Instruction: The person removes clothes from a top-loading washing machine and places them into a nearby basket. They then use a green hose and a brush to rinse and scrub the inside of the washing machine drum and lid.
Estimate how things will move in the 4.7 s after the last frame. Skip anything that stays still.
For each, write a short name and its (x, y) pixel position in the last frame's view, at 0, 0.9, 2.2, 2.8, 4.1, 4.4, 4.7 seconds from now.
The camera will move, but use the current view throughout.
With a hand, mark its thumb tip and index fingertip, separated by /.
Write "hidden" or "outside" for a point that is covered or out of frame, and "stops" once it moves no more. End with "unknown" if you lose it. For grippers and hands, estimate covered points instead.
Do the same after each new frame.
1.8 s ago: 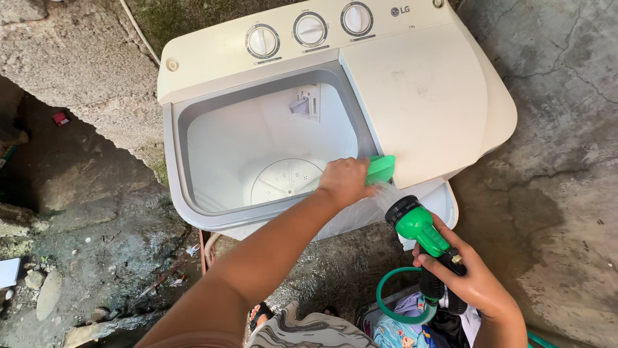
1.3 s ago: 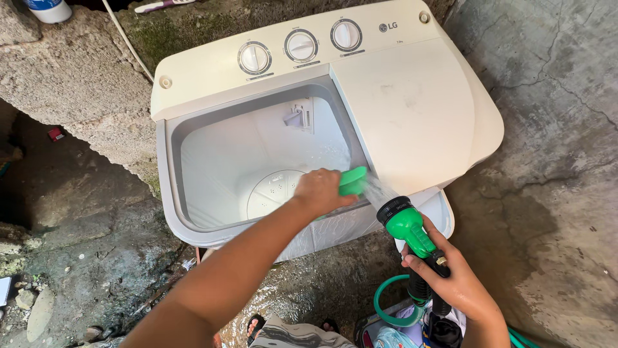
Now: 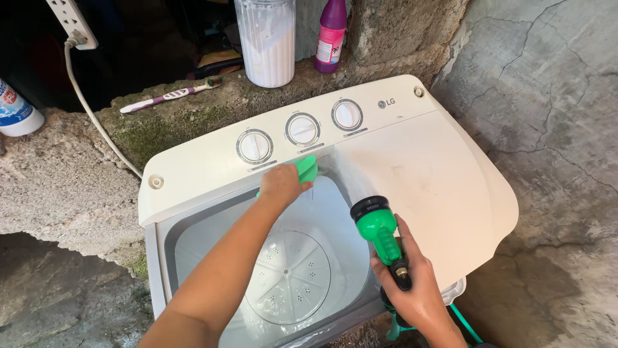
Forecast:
green scrub brush: (301, 172) (312, 167) (194, 218) (285, 231) (247, 268) (261, 294) (260, 299)
green and black hose spray nozzle: (382, 238) (375, 257) (355, 253) (343, 260) (275, 241) (256, 260) (251, 261)
left hand: (312, 186)/(290, 178) (316, 182)/(301, 170) (211, 227)/(183, 229) (283, 211)/(282, 228) (224, 238)/(256, 249) (257, 253)/(264, 250) (260, 252)/(263, 250)
right hand: (376, 260)/(397, 212) (368, 283)/(384, 231) (348, 273)/(359, 230) (336, 277)/(345, 236) (274, 242)/(269, 225) (258, 240)/(250, 244) (262, 222)/(250, 250)

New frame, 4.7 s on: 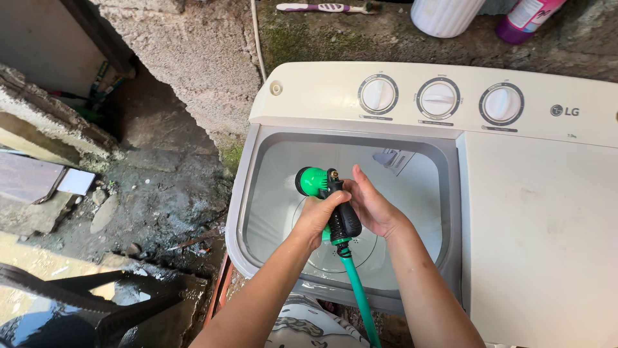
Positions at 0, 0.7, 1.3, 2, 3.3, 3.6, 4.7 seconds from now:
green scrub brush: (326, 233) (288, 235) (264, 236) hidden (337, 244) (340, 254) (261, 166)
green and black hose spray nozzle: (333, 197) (299, 217) (291, 225) (272, 229) (359, 204) (371, 208) (349, 189)
left hand: (346, 193)/(347, 193) (314, 213)/(308, 219) (298, 218)/(301, 230) (279, 223)/(283, 232) (364, 191)/(370, 206) (375, 197)/(364, 209) (282, 174)/(292, 164)
right hand: (358, 167)/(334, 187) (285, 207)/(280, 207) (284, 220)/(263, 222) (263, 230)/(259, 227) (386, 174)/(344, 200) (368, 203)/(354, 212) (356, 209)/(334, 199)

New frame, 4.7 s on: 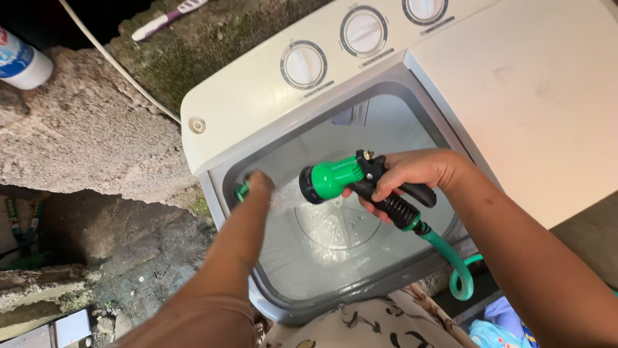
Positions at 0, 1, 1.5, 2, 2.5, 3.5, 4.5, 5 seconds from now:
green scrub brush: (241, 190) (247, 176) (251, 174) (356, 140) (425, 162) (421, 133) (415, 127) (381, 192)
green and black hose spray nozzle: (359, 181) (394, 158) (384, 163) (405, 151) (424, 183) (433, 157) (450, 160) (452, 164)
left hand: (267, 187)/(270, 171) (279, 190)/(276, 177) (279, 174)/(273, 158) (359, 118)/(353, 131) (417, 155)/(422, 157) (416, 135)/(434, 144) (412, 137)/(427, 150) (423, 166)/(429, 169)
right hand: (380, 199)/(348, 197) (386, 170)/(390, 175) (386, 188)/(381, 178) (417, 183)/(422, 168) (431, 216)/(441, 201) (439, 184)/(452, 173) (459, 194)/(463, 194) (456, 198)/(464, 202)

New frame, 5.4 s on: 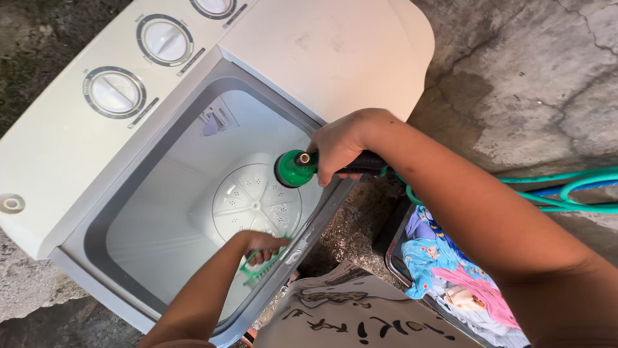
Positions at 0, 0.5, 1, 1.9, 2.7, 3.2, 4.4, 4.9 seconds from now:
green scrub brush: (265, 263) (277, 266) (264, 293) (311, 234) (198, 205) (165, 250) (157, 282) (155, 281)
green and black hose spray nozzle: (315, 166) (329, 177) (327, 172) (279, 160) (268, 203) (301, 128) (238, 201) (254, 225)
left hand: (295, 241)/(270, 251) (293, 229)/(296, 241) (289, 261)/(264, 280) (322, 212)/(312, 232) (190, 194)/(198, 199) (172, 270)/(155, 261) (165, 295)/(141, 298) (164, 296)/(139, 300)
right hand: (324, 185)/(330, 178) (340, 187)/(339, 186) (341, 181)/(343, 179) (279, 180)/(290, 174) (274, 227)/(275, 218) (297, 153)/(292, 144) (228, 221)/(236, 215) (244, 246)/(252, 239)

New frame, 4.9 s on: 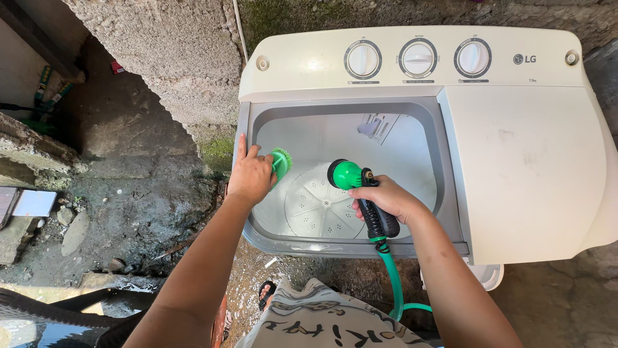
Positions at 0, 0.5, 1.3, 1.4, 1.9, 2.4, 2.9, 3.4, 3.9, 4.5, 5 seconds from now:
green and black hose spray nozzle: (365, 190) (373, 191) (401, 189) (400, 187) (389, 191) (378, 196) (370, 198) (370, 183) (402, 189) (385, 197) (365, 200)
right hand: (349, 194)/(353, 198) (361, 193)/(365, 199) (389, 191)/(393, 196) (389, 191)/(392, 195) (378, 194)/(381, 199) (368, 201)/(371, 205) (362, 205)/(366, 208) (358, 187)/(362, 191) (388, 186)/(396, 196) (375, 198)/(384, 203) (353, 205)/(362, 209)

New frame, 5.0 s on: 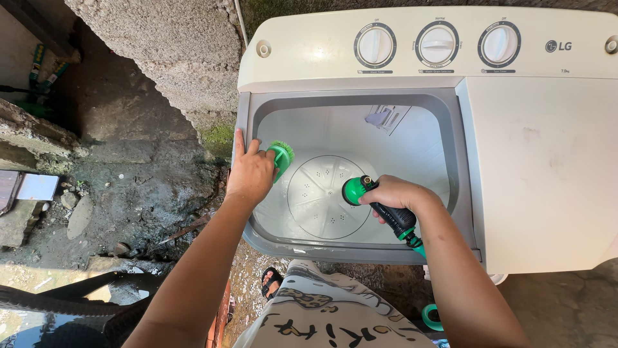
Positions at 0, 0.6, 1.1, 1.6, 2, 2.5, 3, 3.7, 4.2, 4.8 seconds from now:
green and black hose spray nozzle: (375, 199) (360, 173) (383, 195) (414, 187) (409, 193) (367, 198) (429, 169) (400, 159) (368, 204) (420, 182)
right hand: (361, 205)/(370, 209) (347, 176)/(351, 181) (371, 198)/(379, 206) (401, 185)/(409, 196) (398, 188)/(406, 197) (355, 203)/(364, 209) (413, 165)/(420, 174) (385, 162)/(386, 164) (357, 208)/(363, 209) (406, 180)/(413, 187)

